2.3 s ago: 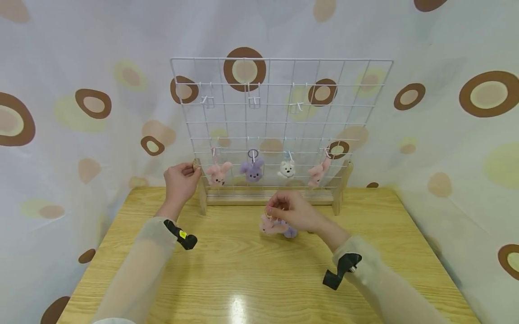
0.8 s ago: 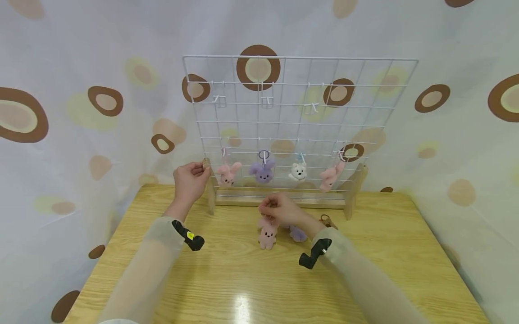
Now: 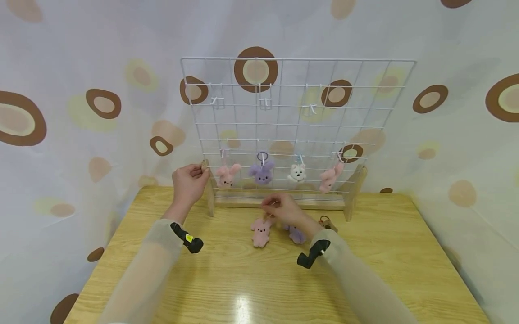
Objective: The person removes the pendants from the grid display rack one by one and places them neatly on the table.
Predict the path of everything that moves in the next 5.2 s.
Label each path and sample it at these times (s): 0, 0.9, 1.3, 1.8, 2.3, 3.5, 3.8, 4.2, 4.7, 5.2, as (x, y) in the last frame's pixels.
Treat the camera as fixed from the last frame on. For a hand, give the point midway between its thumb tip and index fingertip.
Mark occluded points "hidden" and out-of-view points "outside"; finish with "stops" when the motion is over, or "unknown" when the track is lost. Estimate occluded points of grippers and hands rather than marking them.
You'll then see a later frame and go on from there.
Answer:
pink plush bunny keychain: (329, 179) (329, 179) (329, 179) (329, 180) (330, 180) (334, 197) (330, 201) (318, 204) (307, 208) (296, 212)
right hand: (270, 204) (316, 190) (333, 181) (341, 163) (341, 160) (342, 173) (336, 177) (325, 181) (314, 185) (303, 190)

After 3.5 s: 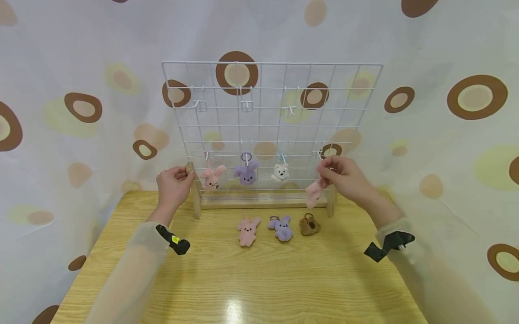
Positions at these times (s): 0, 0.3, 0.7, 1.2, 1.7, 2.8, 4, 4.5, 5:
pink plush bunny keychain: (314, 193) (310, 196) (299, 200) (289, 204) (279, 208) (256, 216) (232, 233) (227, 239) (223, 239)
right hand: (322, 171) (316, 175) (306, 179) (296, 183) (286, 188) (263, 196) (236, 214) (228, 220) (226, 219)

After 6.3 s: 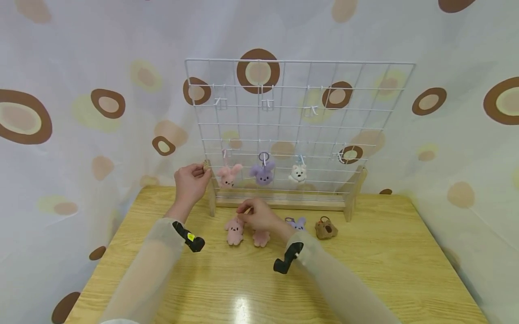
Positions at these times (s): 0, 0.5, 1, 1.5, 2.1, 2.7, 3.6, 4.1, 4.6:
right hand: (245, 212) (264, 207) (286, 195) (300, 182) (305, 168) (302, 163) (305, 163) stops

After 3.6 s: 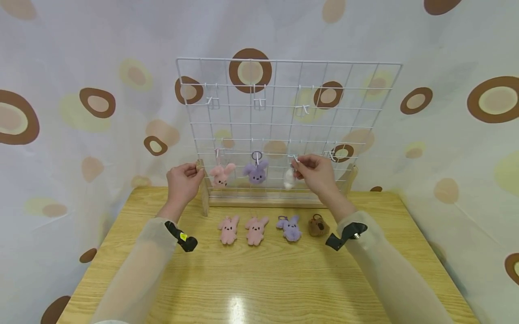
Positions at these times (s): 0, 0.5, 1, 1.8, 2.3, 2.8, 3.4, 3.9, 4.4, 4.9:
white plush bear keychain: (289, 178) (292, 180) (292, 180) (294, 196) (306, 213) (316, 226) (329, 242) (336, 252) (339, 259) (328, 256)
right hand: (297, 162) (300, 163) (299, 163) (302, 181) (314, 198) (325, 211) (336, 227) (342, 236) (346, 242) (333, 238)

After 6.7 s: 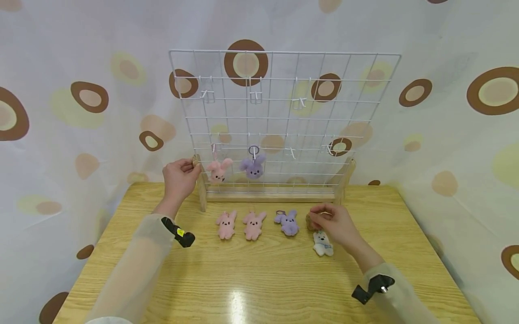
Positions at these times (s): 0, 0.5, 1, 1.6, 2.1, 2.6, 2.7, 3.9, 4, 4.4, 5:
purple plush bunny keychain: (254, 167) (254, 167) (254, 167) (254, 167) (254, 167) (253, 169) (253, 169) (255, 170) (256, 171) (255, 184) (267, 195)
right hand: (314, 212) (306, 201) (299, 189) (280, 176) (263, 165) (262, 158) (263, 157) (264, 153) (265, 155) (265, 163) (275, 177)

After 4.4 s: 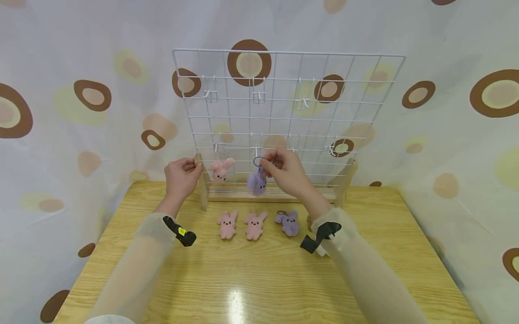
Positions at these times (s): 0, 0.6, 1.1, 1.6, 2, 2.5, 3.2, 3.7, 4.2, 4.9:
purple plush bunny keychain: (257, 184) (268, 195) (281, 209) (292, 219) (298, 225) (302, 238) (307, 262) (295, 258) (296, 256) (299, 254)
right hand: (267, 163) (277, 177) (288, 185) (301, 196) (307, 208) (311, 223) (316, 241) (303, 238) (301, 233) (305, 230)

